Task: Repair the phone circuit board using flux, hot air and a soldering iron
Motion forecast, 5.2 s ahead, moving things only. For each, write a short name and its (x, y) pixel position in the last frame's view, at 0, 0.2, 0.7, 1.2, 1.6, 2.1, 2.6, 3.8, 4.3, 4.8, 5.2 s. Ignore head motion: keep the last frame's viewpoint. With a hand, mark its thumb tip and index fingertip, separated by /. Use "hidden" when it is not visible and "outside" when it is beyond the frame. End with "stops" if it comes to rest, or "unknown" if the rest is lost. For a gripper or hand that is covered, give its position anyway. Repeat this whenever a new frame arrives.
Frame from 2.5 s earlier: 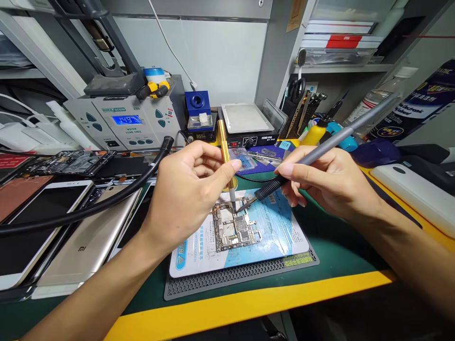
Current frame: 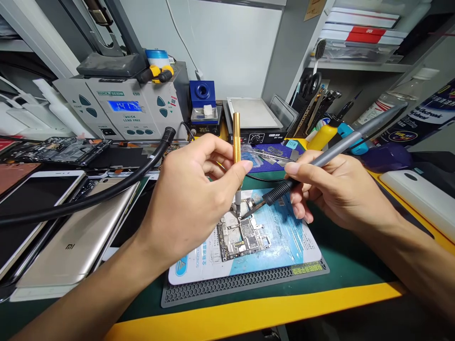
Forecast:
gray soldering iron with black grip: (326, 157) (325, 157) (325, 160) (325, 160) (326, 159) (341, 169) (350, 178) (352, 185) stops
right hand: (279, 171)/(298, 181) (279, 174)/(298, 182) (279, 175)/(298, 183) (279, 175)/(296, 183) (284, 172)/(294, 183) (294, 181)/(292, 188) (294, 189)/(294, 196) (295, 192)/(296, 200) (298, 193)/(300, 202) (297, 194)/(299, 204) (295, 190)/(298, 203)

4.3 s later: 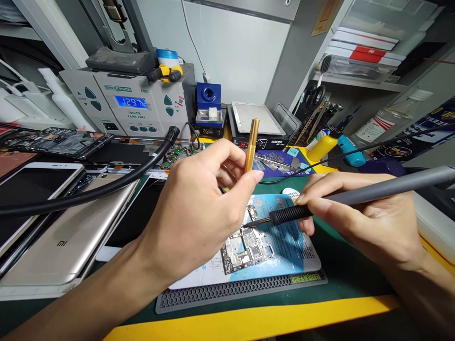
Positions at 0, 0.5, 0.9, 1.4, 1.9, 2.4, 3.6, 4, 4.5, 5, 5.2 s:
gray soldering iron with black grip: (357, 196) (358, 198) (357, 196) (355, 197) (355, 201) (353, 202) (355, 205) (355, 205) (358, 207) (357, 205) (356, 201)
right hand: (303, 201)/(305, 211) (302, 202)/(303, 213) (300, 198)/(303, 211) (301, 199)/(303, 211) (302, 200)/(305, 216) (302, 202)/(304, 219) (305, 204)/(306, 218) (305, 205)/(307, 218) (307, 206)/(308, 220) (308, 205)/(309, 218) (307, 203)/(311, 218)

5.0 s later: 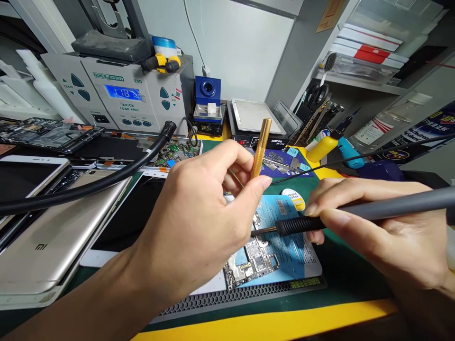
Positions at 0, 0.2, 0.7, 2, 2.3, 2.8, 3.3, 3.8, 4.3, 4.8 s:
gray soldering iron with black grip: (368, 211) (365, 206) (344, 175) (344, 175) (344, 175) (342, 176) stops
right hand: (312, 209)/(315, 223) (311, 206)/(316, 223) (296, 186)/(302, 197) (292, 184)/(302, 197) (291, 185)/(300, 196) (291, 186)/(301, 196) (291, 185)/(299, 195) (290, 183)/(300, 197) (290, 182)/(302, 199) (293, 185)/(297, 198)

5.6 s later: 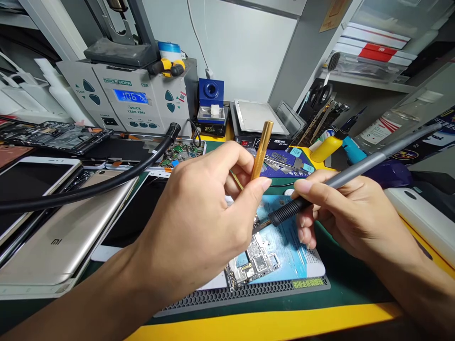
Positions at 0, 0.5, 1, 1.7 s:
gold-handled precision knife: (257, 170) (255, 166) (251, 161) (216, 150)
gray soldering iron with black grip: (343, 177) (342, 176) (345, 176) (348, 170)
left hand: (264, 180)/(259, 184) (267, 176)/(257, 180) (263, 170)/(253, 174) (240, 149)/(226, 166)
right hand: (294, 187)/(298, 199) (296, 183)/(304, 198) (297, 182)/(305, 199) (306, 181)/(314, 197)

